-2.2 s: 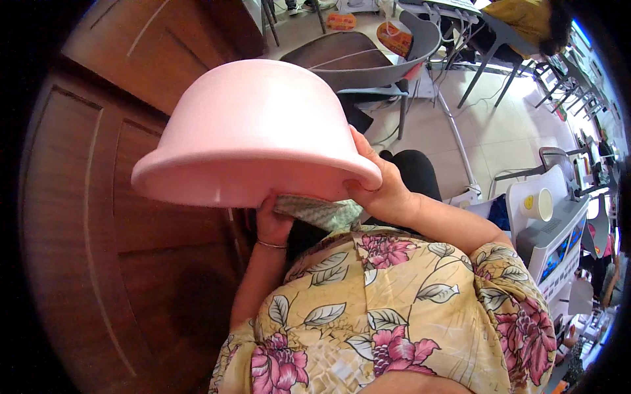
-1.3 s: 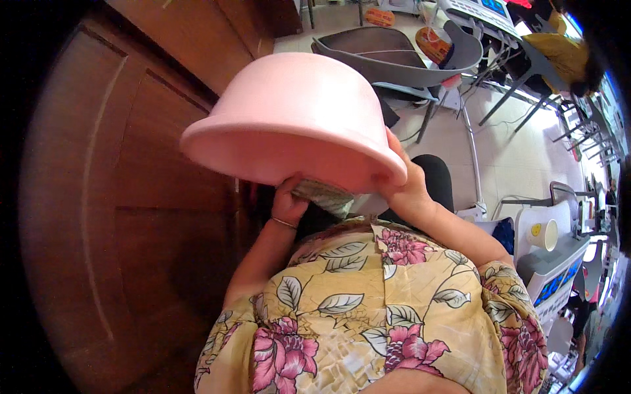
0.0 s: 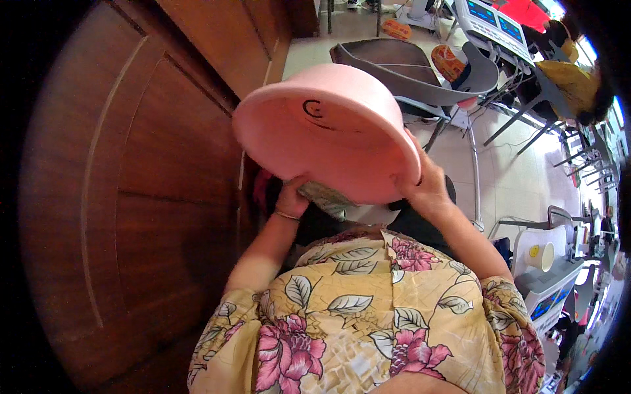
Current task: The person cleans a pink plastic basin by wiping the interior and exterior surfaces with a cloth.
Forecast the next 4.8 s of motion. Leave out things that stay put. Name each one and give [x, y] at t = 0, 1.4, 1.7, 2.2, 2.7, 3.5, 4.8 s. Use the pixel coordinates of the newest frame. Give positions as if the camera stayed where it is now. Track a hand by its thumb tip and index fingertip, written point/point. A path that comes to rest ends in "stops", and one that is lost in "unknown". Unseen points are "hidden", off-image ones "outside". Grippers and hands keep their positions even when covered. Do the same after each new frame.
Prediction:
pink plastic basin: [326, 135] [336, 131] [348, 131] [358, 146] [366, 137] [349, 140] [345, 149]
green and white patterned cloth: [325, 197] [322, 199] [321, 199] [322, 204] [298, 176] [352, 178] [338, 181]
left hand: [312, 182]/[309, 167] [304, 176]/[305, 162] [306, 181]/[307, 164] [311, 181]/[309, 167] [281, 146]/[281, 133] [374, 208]/[383, 206] [351, 207]/[352, 197]
right hand: [398, 177]/[407, 130] [400, 164]/[402, 139] [430, 165]/[425, 121] [430, 158]/[425, 129] [434, 154]/[436, 128] [416, 162]/[412, 146] [407, 169]/[404, 148]

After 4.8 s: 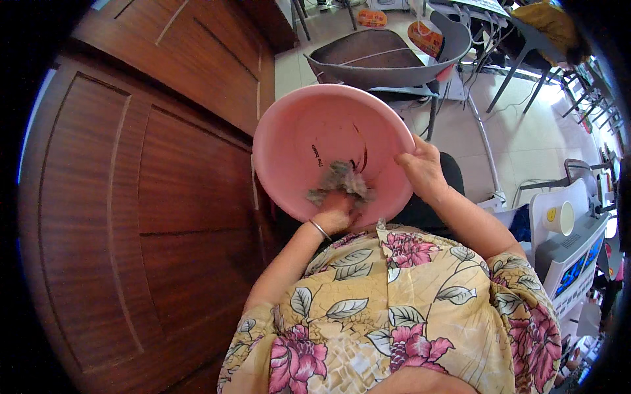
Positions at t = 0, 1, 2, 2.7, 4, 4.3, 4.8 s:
pink plastic basin: [334, 153] [347, 139] [391, 155] [398, 155] [403, 148] [375, 150] [370, 158]
green and white patterned cloth: [341, 183] [336, 176] [385, 116] [336, 178] [361, 133] [443, 99] [399, 98]
left hand: [357, 205]/[358, 196] [298, 185]/[290, 170] [336, 187]/[332, 172] [333, 193]/[328, 177] [342, 175]/[314, 137] [331, 179]/[318, 173] [323, 184]/[315, 170]
right hand: [398, 158]/[391, 138] [424, 130]/[427, 105] [403, 95]/[398, 88] [342, 183]/[333, 164] [366, 121]/[384, 98] [446, 83]/[445, 83] [375, 106]/[375, 94]

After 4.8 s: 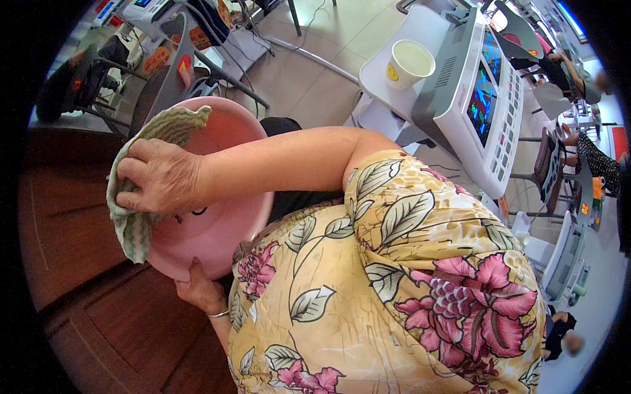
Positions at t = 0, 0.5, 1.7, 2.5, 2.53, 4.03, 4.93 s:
pink plastic basin: [205, 202] [188, 208] [153, 215] [126, 223] [131, 225] [121, 225] [129, 219]
green and white patterned cloth: [143, 177] [164, 140] [196, 165] [199, 194] [198, 193] [195, 219] [204, 209]
left hand: [194, 259]/[183, 254] [184, 273]/[174, 268] [173, 285]/[160, 284] [163, 290]/[151, 282] [162, 291]/[149, 284] [169, 281]/[162, 265] [177, 282]/[165, 266]
right hand: [139, 203]/[129, 198] [180, 129]/[176, 114] [196, 146]/[184, 136] [203, 178]/[183, 168] [200, 175]/[180, 165] [195, 214]/[177, 190] [201, 207]/[187, 186]

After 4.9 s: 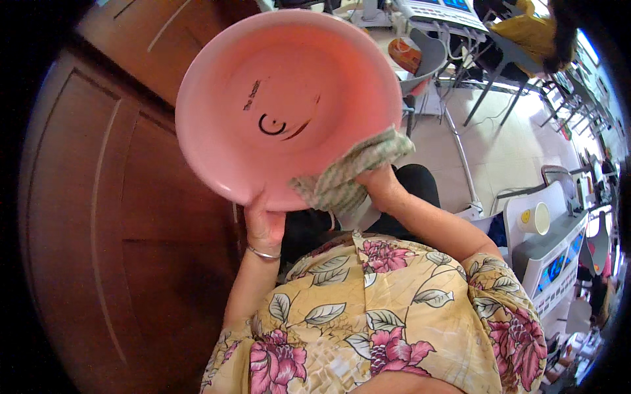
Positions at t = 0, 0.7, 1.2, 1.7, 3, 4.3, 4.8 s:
pink plastic basin: [288, 110] [315, 125] [334, 135] [372, 146] [370, 156] [363, 169] [383, 154]
green and white patterned cloth: [350, 173] [385, 153] [399, 141] hidden [342, 196] [379, 155] [323, 171]
left hand: [266, 191]/[263, 170] [275, 189]/[265, 174] [289, 195]/[286, 184] [317, 201]/[307, 171] [315, 203]/[315, 202] [311, 209]/[310, 201] [313, 201]/[306, 178]
right hand: [350, 170]/[351, 146] [393, 134]/[398, 121] [389, 136]/[389, 116] [359, 145]/[356, 125] [351, 183]/[331, 171] [377, 158]/[377, 139] [340, 184]/[327, 155]

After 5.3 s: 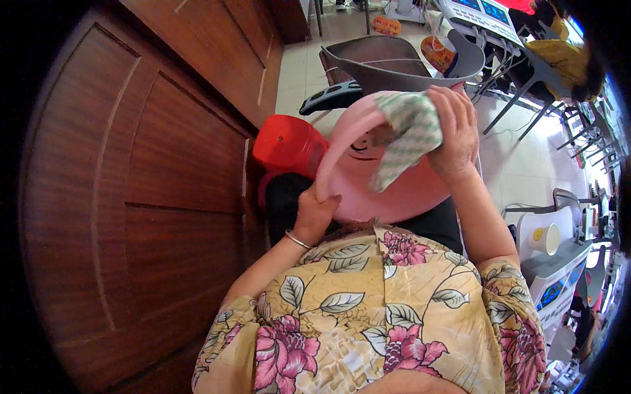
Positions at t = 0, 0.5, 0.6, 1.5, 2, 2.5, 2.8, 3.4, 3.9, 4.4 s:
pink plastic basin: [389, 160] [327, 117] [317, 110] [323, 148] [333, 154] [339, 155] [338, 157] [322, 151] [320, 164] [316, 172]
green and white patterned cloth: [407, 133] [392, 159] [377, 169] [388, 169] [381, 145] [326, 167] [333, 172] [340, 162] [349, 169] [349, 178]
left hand: [337, 198]/[337, 188] [283, 180]/[272, 161] [279, 180]/[265, 158] [323, 208]/[325, 187] [322, 215]/[323, 212] [316, 193]/[287, 153] [310, 192]/[273, 152] [299, 203]/[302, 178] [303, 203]/[306, 180] [314, 201]/[317, 182]
right hand: [423, 129]/[429, 96] [413, 162]/[406, 153] [397, 175]/[389, 166] [395, 168]/[389, 159] [376, 137]/[379, 138] [327, 172]/[357, 165] [333, 160]/[362, 159] [470, 174]/[452, 154] [499, 344]/[457, 322] [481, 344]/[451, 323]

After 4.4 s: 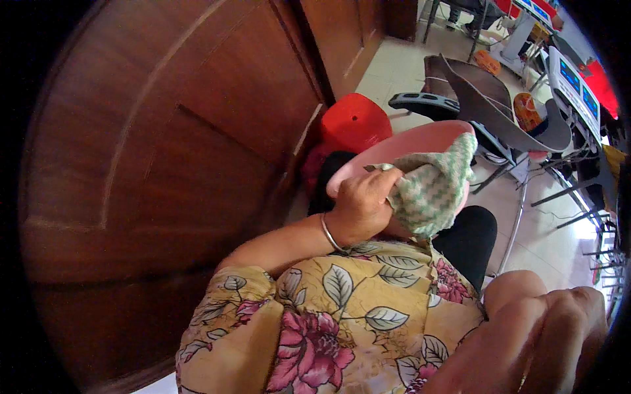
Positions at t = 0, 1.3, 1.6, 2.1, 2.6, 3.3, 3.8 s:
right hand: [526, 385]/[503, 362] [507, 386]/[502, 355] [508, 384]/[508, 350] [534, 358]/[545, 312] [484, 393]/[497, 359] outside/[430, 386] [418, 203]/[422, 162]

